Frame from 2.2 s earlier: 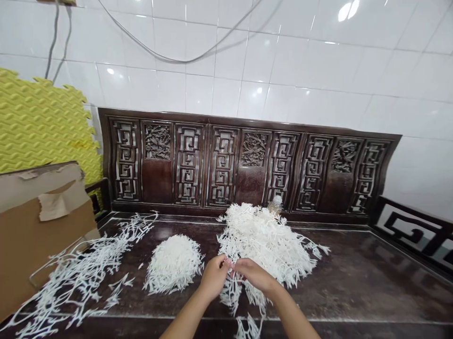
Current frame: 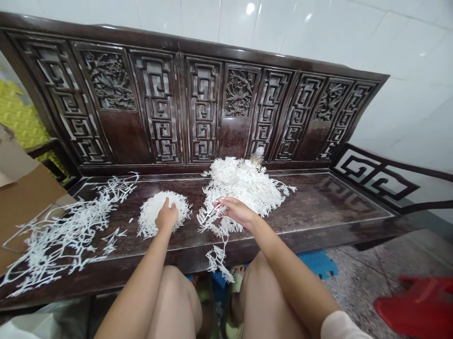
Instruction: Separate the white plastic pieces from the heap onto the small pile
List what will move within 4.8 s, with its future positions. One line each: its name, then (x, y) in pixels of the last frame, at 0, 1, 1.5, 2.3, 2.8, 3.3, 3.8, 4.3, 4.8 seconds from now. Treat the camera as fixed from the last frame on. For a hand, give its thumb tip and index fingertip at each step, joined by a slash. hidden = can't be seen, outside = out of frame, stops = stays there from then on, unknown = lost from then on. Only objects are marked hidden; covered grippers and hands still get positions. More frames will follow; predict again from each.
white branching plastic sprig: (218, 229) (225, 235) (225, 236) (218, 231) (230, 225) (223, 227) (223, 226) (224, 231) (222, 232)
left hand: (172, 203)/(165, 199) (219, 206)/(217, 217) (220, 207)/(218, 216) (215, 200)/(217, 207) (202, 194)/(196, 206) (165, 204)/(166, 207) (166, 199)/(162, 190) (220, 214)/(219, 215) (210, 202)/(211, 212)
right hand: (219, 199)/(216, 203) (218, 206)/(218, 211) (218, 210)/(218, 213) (220, 203)/(220, 208) (236, 193)/(239, 198) (228, 200)/(227, 201) (228, 198)/(227, 202) (220, 198)/(221, 203) (215, 209)/(219, 208)

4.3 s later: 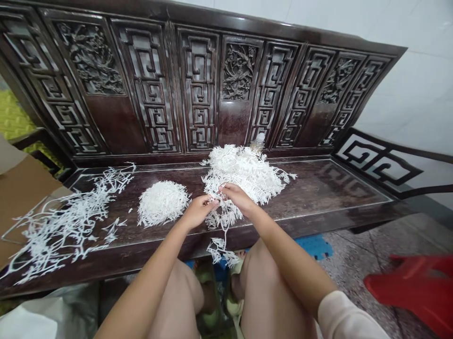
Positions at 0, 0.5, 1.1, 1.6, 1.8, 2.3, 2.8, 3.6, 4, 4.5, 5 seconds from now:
white branching plastic sprig: (223, 219) (222, 220) (222, 220) (222, 221) (220, 220) (219, 217) (220, 219) (221, 221) (220, 220) (233, 204) (225, 211)
left hand: (219, 203)/(219, 204) (209, 191)/(210, 201) (214, 196)/(214, 203) (212, 196)/(213, 205) (210, 191)/(211, 200) (174, 194)/(170, 191) (216, 198)/(214, 206) (214, 202)/(214, 204) (213, 206)/(211, 212) (204, 196)/(202, 204) (178, 198)/(175, 194)
right hand: (219, 187)/(220, 192) (214, 198)/(218, 197) (214, 200)/(214, 206) (212, 203)/(216, 207) (211, 199)/(216, 203) (216, 197)/(216, 202) (215, 197)/(216, 205) (216, 200)/(216, 207) (217, 202)/(221, 209) (237, 182)/(237, 187) (222, 192)/(225, 201)

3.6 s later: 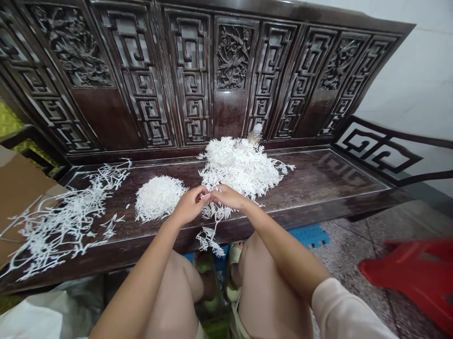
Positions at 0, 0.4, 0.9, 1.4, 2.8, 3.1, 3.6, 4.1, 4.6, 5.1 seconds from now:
white branching plastic sprig: (216, 214) (216, 213) (228, 197) (220, 204) (220, 207) (221, 203) (220, 203) (221, 206) (223, 204) (222, 202)
left hand: (208, 196)/(209, 197) (208, 200)/(206, 206) (198, 190)/(197, 198) (174, 192)/(171, 189) (209, 194)/(205, 201) (206, 194)/(202, 201) (176, 191)/(170, 188) (214, 196)/(211, 202) (213, 194)/(207, 203) (178, 191)/(175, 191)
right hand: (211, 194)/(211, 201) (212, 196)/(216, 202) (233, 174)/(232, 180) (217, 186)/(220, 194) (210, 192)/(212, 196) (218, 183)/(219, 187) (215, 184)/(216, 190) (212, 188)/(213, 193) (213, 183)/(214, 187) (217, 183)/(217, 188)

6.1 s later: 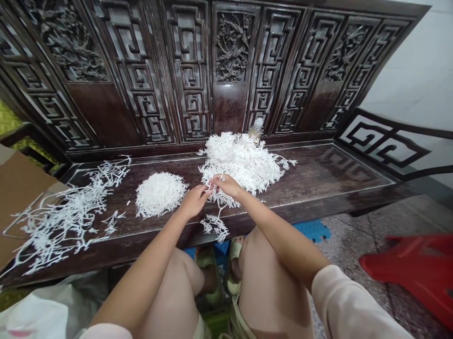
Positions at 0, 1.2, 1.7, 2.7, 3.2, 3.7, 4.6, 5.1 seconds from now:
white branching plastic sprig: (220, 202) (217, 204) (216, 206) (216, 206) (219, 208) (219, 208) (216, 210) (212, 211)
left hand: (210, 191)/(210, 191) (189, 185)/(191, 184) (205, 189)/(204, 198) (203, 192)/(203, 198) (169, 189)/(168, 190) (197, 186)/(199, 188) (206, 190)/(207, 191) (201, 196)/(200, 191)
right hand: (210, 180)/(210, 186) (208, 191)/(208, 197) (206, 194)/(208, 201) (208, 194)/(209, 200) (213, 188)/(211, 195) (209, 183)/(209, 185) (207, 185)/(207, 187) (202, 192)/(203, 181)

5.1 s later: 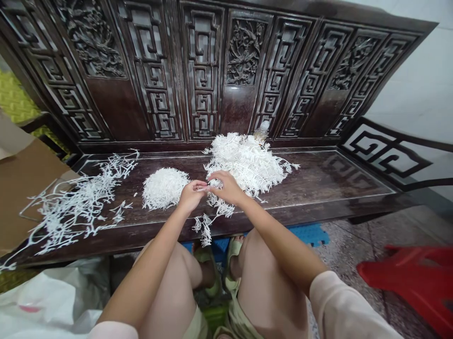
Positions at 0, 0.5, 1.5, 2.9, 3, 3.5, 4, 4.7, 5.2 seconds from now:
left hand: (208, 191)/(207, 186) (210, 178)/(207, 176) (215, 181)/(214, 191) unknown
right hand: (209, 187)/(210, 177) (211, 181)/(217, 189) (217, 175)/(220, 185) (217, 177)/(219, 184) (217, 176)/(220, 183) (220, 171)/(222, 179) (226, 174)/(229, 179) (214, 179)/(214, 181) (213, 179)/(211, 181)

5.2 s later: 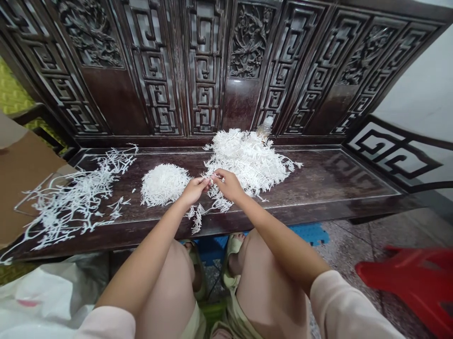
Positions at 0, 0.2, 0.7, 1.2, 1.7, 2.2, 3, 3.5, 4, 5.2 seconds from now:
left hand: (211, 178)/(210, 185) (208, 179)/(208, 186) (211, 182)/(209, 189) (211, 182)/(209, 188) (204, 181)/(207, 185) (177, 177)/(167, 172) (207, 181)/(208, 183) (208, 180)/(210, 181) (209, 180)/(205, 181) (164, 178)/(166, 179)
right hand: (213, 177)/(211, 179) (212, 179)/(214, 185) (215, 176)/(214, 181) (217, 178)/(214, 182) (228, 171)/(228, 176) (211, 179)/(216, 185) (211, 178)/(217, 183) (211, 182)/(211, 186) (211, 180)/(212, 186) (221, 173)/(220, 181)

